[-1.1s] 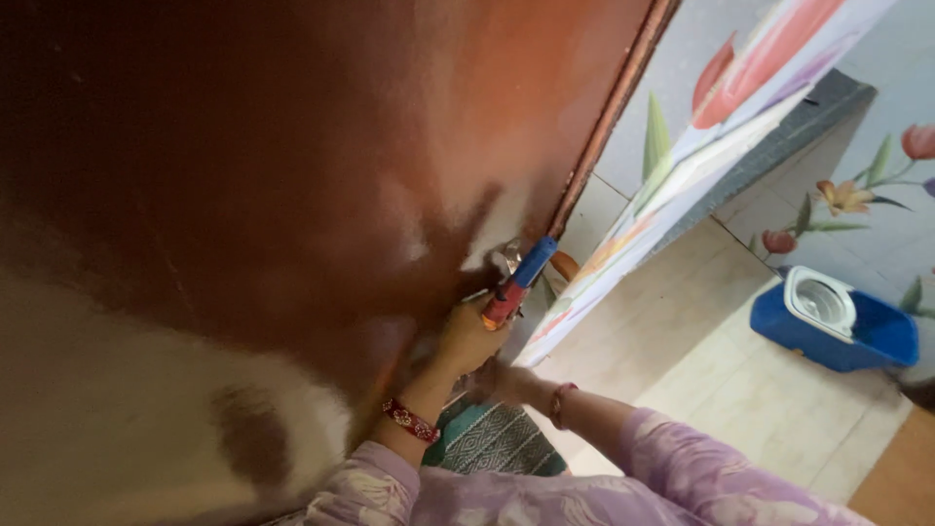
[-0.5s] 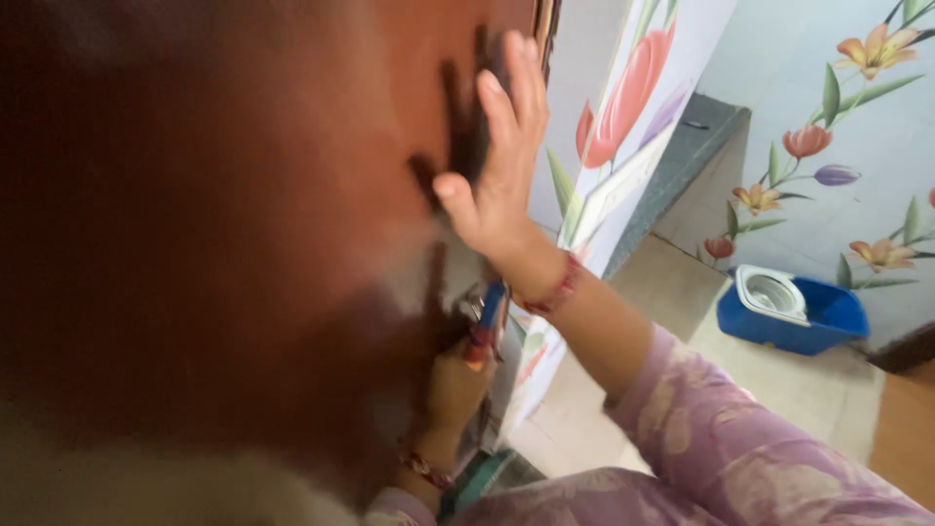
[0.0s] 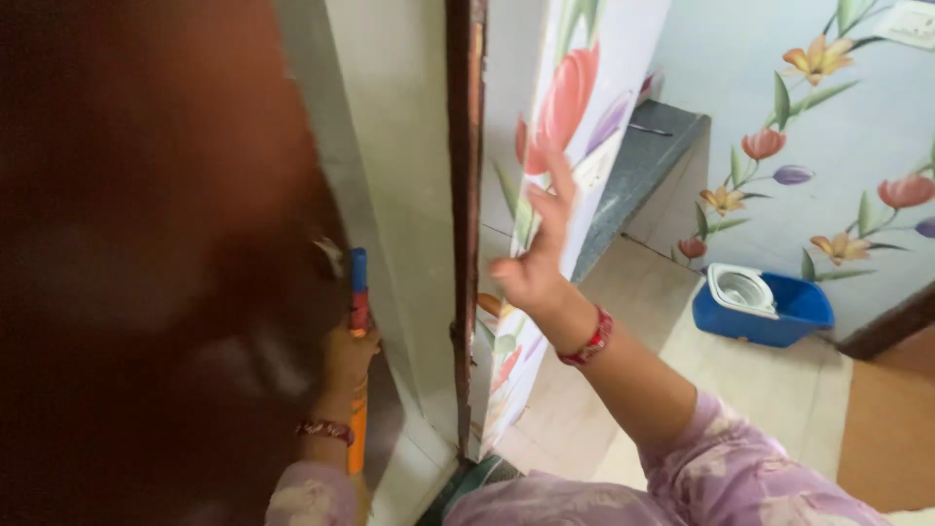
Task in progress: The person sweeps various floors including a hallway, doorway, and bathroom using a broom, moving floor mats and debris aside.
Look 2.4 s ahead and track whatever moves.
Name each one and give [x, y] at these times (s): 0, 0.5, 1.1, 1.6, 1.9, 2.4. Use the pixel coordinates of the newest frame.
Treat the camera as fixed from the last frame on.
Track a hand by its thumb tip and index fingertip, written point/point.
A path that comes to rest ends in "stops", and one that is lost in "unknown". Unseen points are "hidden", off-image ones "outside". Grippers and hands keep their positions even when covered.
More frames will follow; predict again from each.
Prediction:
broom with orange, red and blue handle: [358, 373] [373, 369] [355, 403] [360, 411] [363, 468] [323, 485]
dark brown door: [161, 270] outside stops
left hand: [379, 326]/[370, 314] [379, 329]/[359, 308] [359, 345]/[338, 331] [389, 383]/[376, 374] [420, 421]/[411, 405] [390, 440]/[388, 431]
right hand: [494, 253]/[529, 174] [564, 238]/[570, 223] [568, 234]/[580, 210] [476, 356]/[466, 298] [407, 393]/[423, 413] [366, 391]/[380, 399]

